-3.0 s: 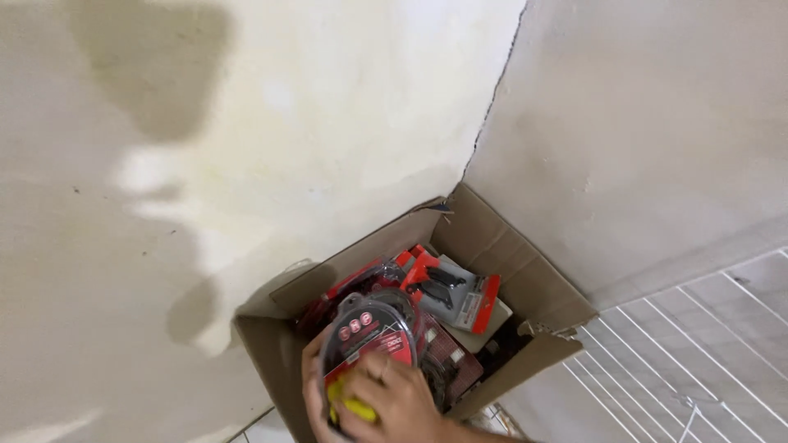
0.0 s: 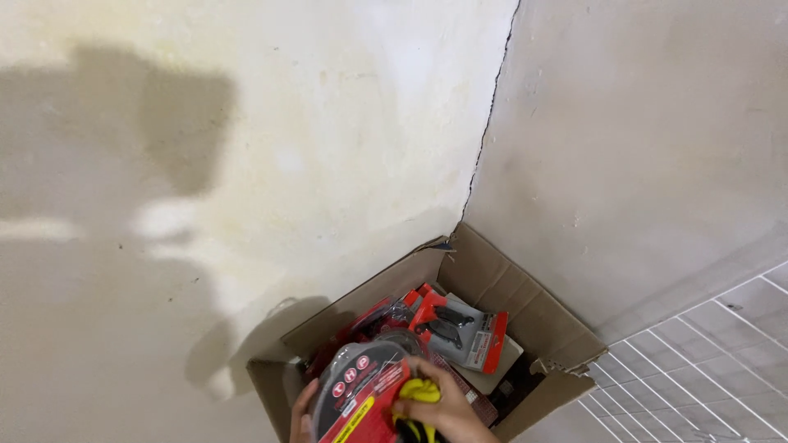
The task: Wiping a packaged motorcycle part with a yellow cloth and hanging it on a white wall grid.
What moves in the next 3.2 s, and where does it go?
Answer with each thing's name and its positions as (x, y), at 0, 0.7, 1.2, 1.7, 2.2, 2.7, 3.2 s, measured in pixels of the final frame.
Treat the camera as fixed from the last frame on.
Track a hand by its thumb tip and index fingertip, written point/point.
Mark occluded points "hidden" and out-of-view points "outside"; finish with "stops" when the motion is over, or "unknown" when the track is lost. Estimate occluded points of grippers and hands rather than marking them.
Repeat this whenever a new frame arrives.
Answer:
round clear plastic pack of brake shoes: (363, 400) (355, 418) (318, 395) (333, 400) (348, 406) (388, 418) (413, 442)
yellow cloth with black trim: (417, 406) (420, 441) (401, 440) (383, 375) (387, 381) (395, 367) (398, 409)
left hand: (308, 426)/(309, 411) (306, 424)/(332, 399) unknown
right hand: (400, 404)/(395, 366) (406, 432)/(408, 417) (394, 435)/(388, 406) (374, 388)/(376, 363) (369, 420)/(368, 399) (385, 373)/(384, 361) (387, 395)/(395, 393)

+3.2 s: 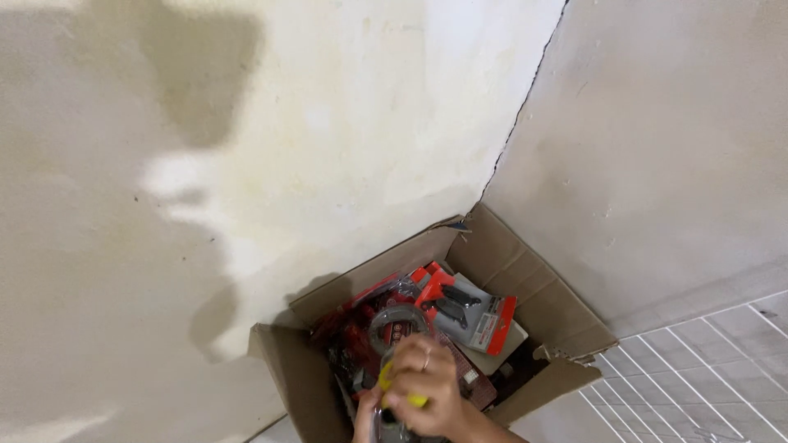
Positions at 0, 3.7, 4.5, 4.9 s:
round clear plastic pack of brake shoes: (400, 412) (389, 408) (392, 413) (368, 396)
yellow cloth with black trim: (399, 386) (398, 365) (395, 374) (396, 352)
left hand: (380, 437)/(394, 412) outside/(382, 394) (365, 435)/(385, 391) outside/(364, 388)
right hand: (390, 372)/(397, 370) (393, 356)/(396, 365) (397, 350)/(399, 356) (403, 339)/(391, 337)

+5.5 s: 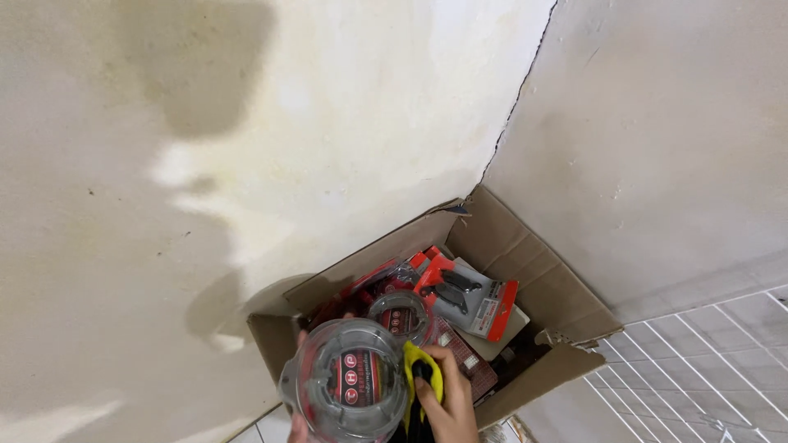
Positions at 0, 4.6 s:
round clear plastic pack of brake shoes: (351, 379) (383, 386)
yellow cloth with black trim: (421, 384) (410, 350)
left hand: (296, 393)/(311, 325) (341, 405)/(365, 382)
right hand: (419, 381)/(417, 357) (415, 345)/(403, 327)

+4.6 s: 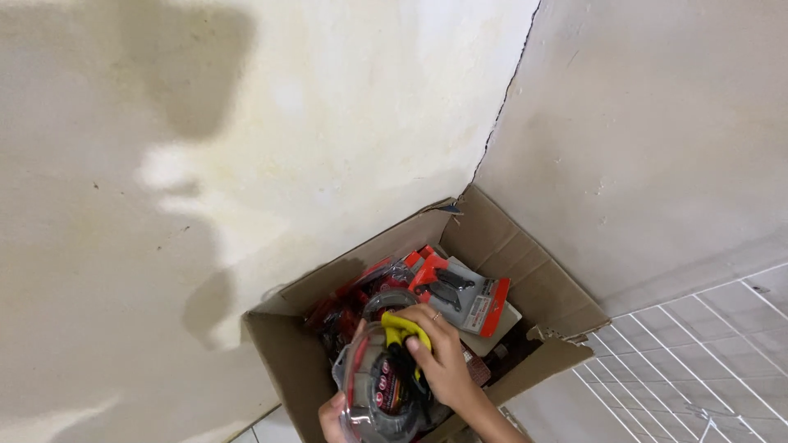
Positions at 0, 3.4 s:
round clear plastic pack of brake shoes: (379, 386) (358, 374)
yellow cloth with black trim: (405, 345) (412, 368)
left hand: (337, 405)/(361, 382) outside/(320, 397)
right hand: (409, 340)/(399, 323) (415, 351)/(404, 348)

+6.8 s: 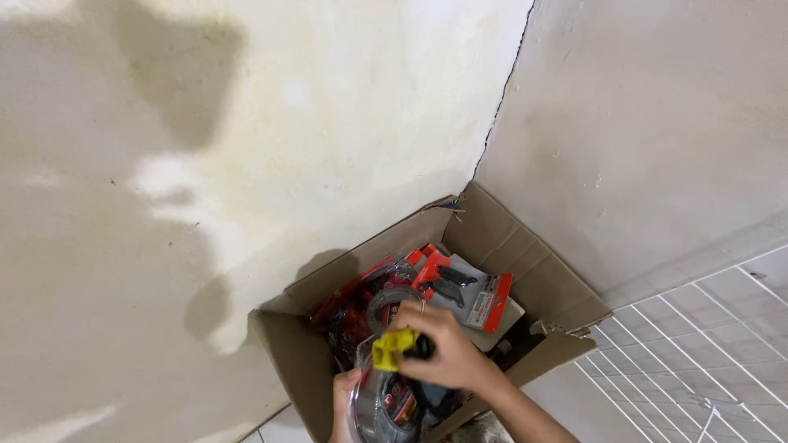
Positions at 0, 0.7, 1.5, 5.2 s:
yellow cloth with black trim: (400, 349) (416, 378) (416, 356) (384, 380)
right hand: (398, 360)/(396, 338) (411, 367)/(406, 354) (402, 386)/(412, 347) (438, 398)/(447, 391)

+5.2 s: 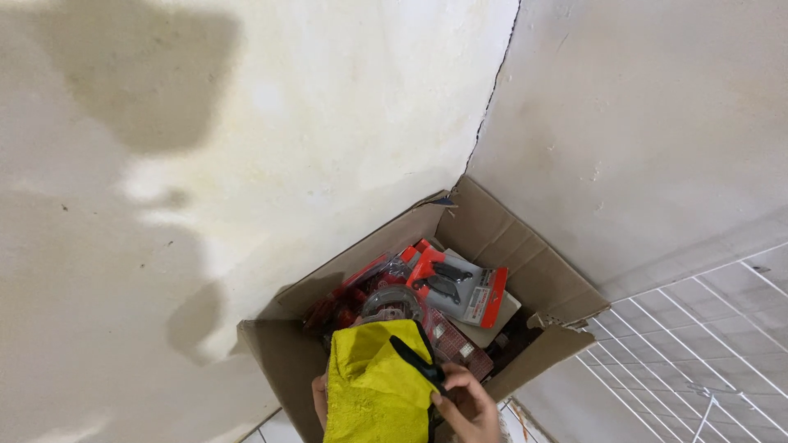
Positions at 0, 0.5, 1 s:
right hand: (435, 398)/(444, 391) (444, 374)/(442, 369) (444, 368)/(443, 340)

